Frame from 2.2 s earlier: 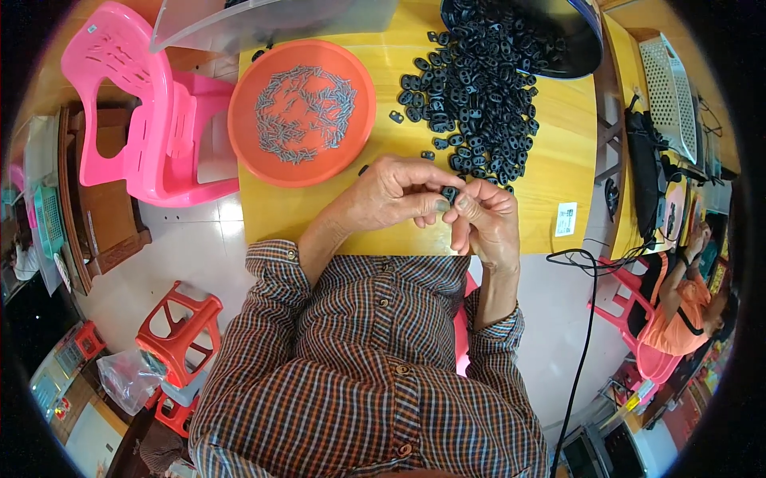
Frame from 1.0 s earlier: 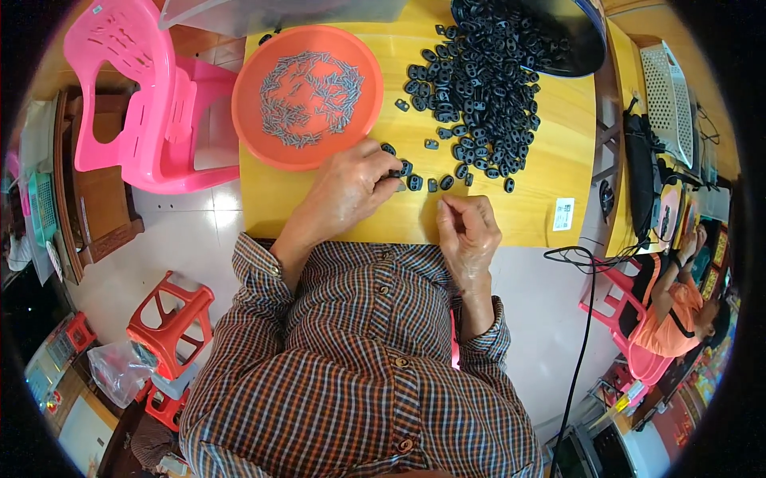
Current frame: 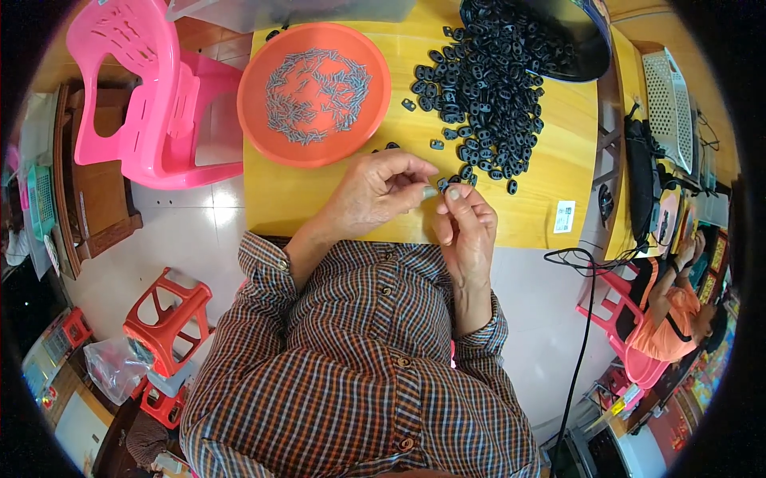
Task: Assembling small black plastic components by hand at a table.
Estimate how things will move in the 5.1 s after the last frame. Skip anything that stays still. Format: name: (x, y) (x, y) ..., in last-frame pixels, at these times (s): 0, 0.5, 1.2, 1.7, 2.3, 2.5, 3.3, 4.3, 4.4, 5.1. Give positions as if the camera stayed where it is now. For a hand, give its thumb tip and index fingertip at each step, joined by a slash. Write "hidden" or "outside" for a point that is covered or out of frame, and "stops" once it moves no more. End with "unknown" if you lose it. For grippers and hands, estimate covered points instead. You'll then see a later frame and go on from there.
left hand: (424, 189)/(431, 176) (427, 195)/(438, 179) (431, 186)/(442, 175) (430, 192)/(442, 173) (420, 186)/(429, 170) (355, 164)/(352, 132) (343, 165)/(345, 142) (365, 160)/(349, 131) (365, 160)/(350, 131) (360, 154)/(355, 139)
right hand: (458, 191)/(449, 194) (438, 211)/(444, 196) (452, 198)/(451, 191) (450, 198)/(450, 193) (450, 191)/(448, 193) (447, 186)/(450, 189) (443, 183)/(445, 184) (442, 185)/(443, 186) (442, 185)/(443, 186) (449, 177)/(447, 180)

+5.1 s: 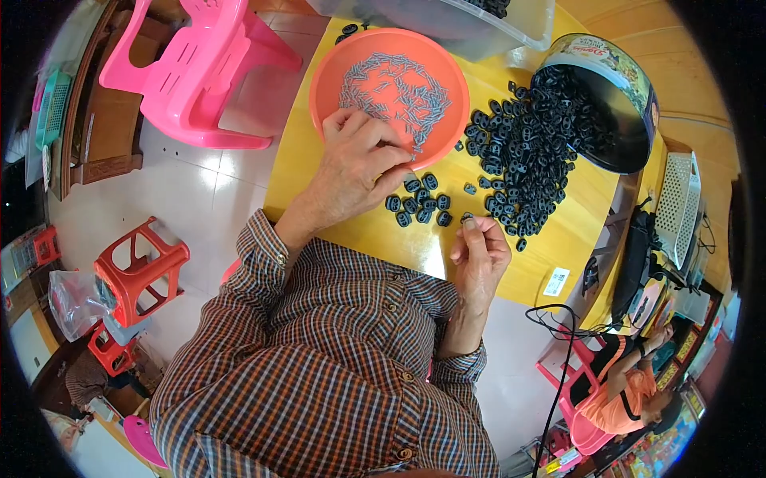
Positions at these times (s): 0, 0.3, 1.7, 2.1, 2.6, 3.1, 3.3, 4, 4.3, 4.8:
small black plastic plunger: (467, 216) (466, 216) (441, 161) (445, 162) (456, 178) (477, 198) (484, 205) (491, 214) (490, 216) (485, 219)
tiny metal spring: hidden hidden (418, 158) (428, 158) (448, 181) (473, 198) (480, 205) (488, 209) (487, 210) hidden
left hand: (401, 175)/(403, 160) (403, 170)/(402, 161) (404, 163)/(407, 154) (413, 159)/(414, 154) (433, 179)/(436, 174) (464, 199)/(465, 197) (471, 202)/(473, 200) (478, 206)/(481, 207) (479, 209)/(481, 210) (476, 210)/(475, 213)
right hand: (473, 221)/(470, 223) (472, 221)/(468, 222) (445, 171)/(445, 168) (453, 167)/(444, 164) (461, 185)/(456, 182) (480, 207)/(476, 204) (485, 209)/(486, 206) (496, 220)/(489, 219) (493, 224)/(488, 220) (487, 227)/(483, 229)

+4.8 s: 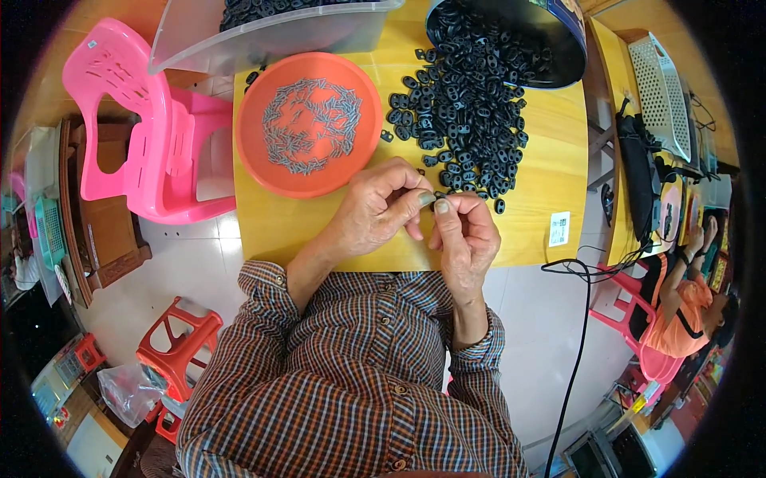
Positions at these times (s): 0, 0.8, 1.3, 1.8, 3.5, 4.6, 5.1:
small black plastic plunger: (439, 197) (445, 195) (441, 198) (438, 199) (521, 198) (487, 202) (493, 202)
left hand: (424, 193)/(426, 195) (427, 194)/(430, 191) (427, 192)/(431, 194) (425, 196)/(427, 196) (466, 318)/(474, 309) (431, 196)/(436, 185) (436, 233)/(448, 222)
right hand: (445, 205)/(442, 208) (449, 201)/(446, 204) (446, 204)/(442, 209) (441, 204)/(437, 208) (525, 203)/(517, 210) (493, 204)/(487, 213) (496, 204)/(490, 213)

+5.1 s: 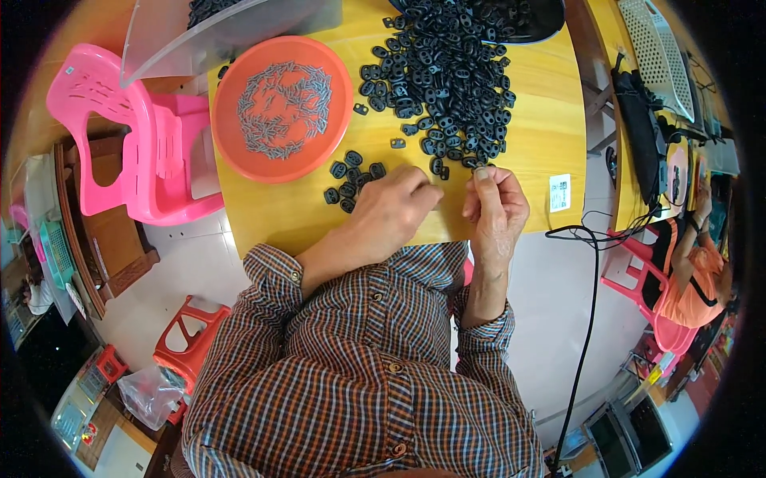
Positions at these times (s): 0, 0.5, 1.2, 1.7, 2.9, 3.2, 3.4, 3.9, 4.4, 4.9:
small black plastic plunger: (481, 167) (472, 171) (462, 174) (463, 172) (446, 177) (444, 179) (442, 180) (443, 185) (439, 195) (437, 201)
black oval plastic housing: (428, 180) (436, 175) (433, 177) (438, 177) (435, 175) (435, 177) (434, 178) (432, 182) (429, 194) (427, 200)
left hand: (424, 204)/(436, 192) (429, 187)/(439, 167) (427, 189)/(431, 162) (425, 190)/(438, 164) (424, 187)/(436, 160) (424, 187)/(438, 162) (424, 189)/(439, 164) (418, 189)/(435, 166) (418, 200)/(438, 176) (425, 208)/(442, 190)
right hand: (484, 169)/(480, 179) (478, 174)/(473, 179) (468, 180)/(464, 179) (469, 178)/(462, 178) (449, 183)/(449, 187) unknown

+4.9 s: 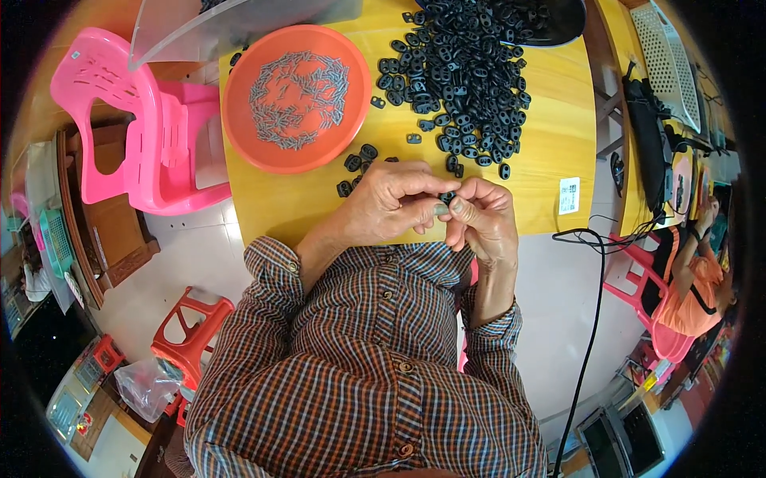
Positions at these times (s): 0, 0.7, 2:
black oval plastic housing: (446, 197) (395, 165) hidden
left hand: (440, 206)/(459, 189) (385, 170)/(391, 159) (425, 188)/(435, 179)
right hand: (458, 198)/(457, 204) (481, 179)/(481, 177) (462, 188)/(463, 178)

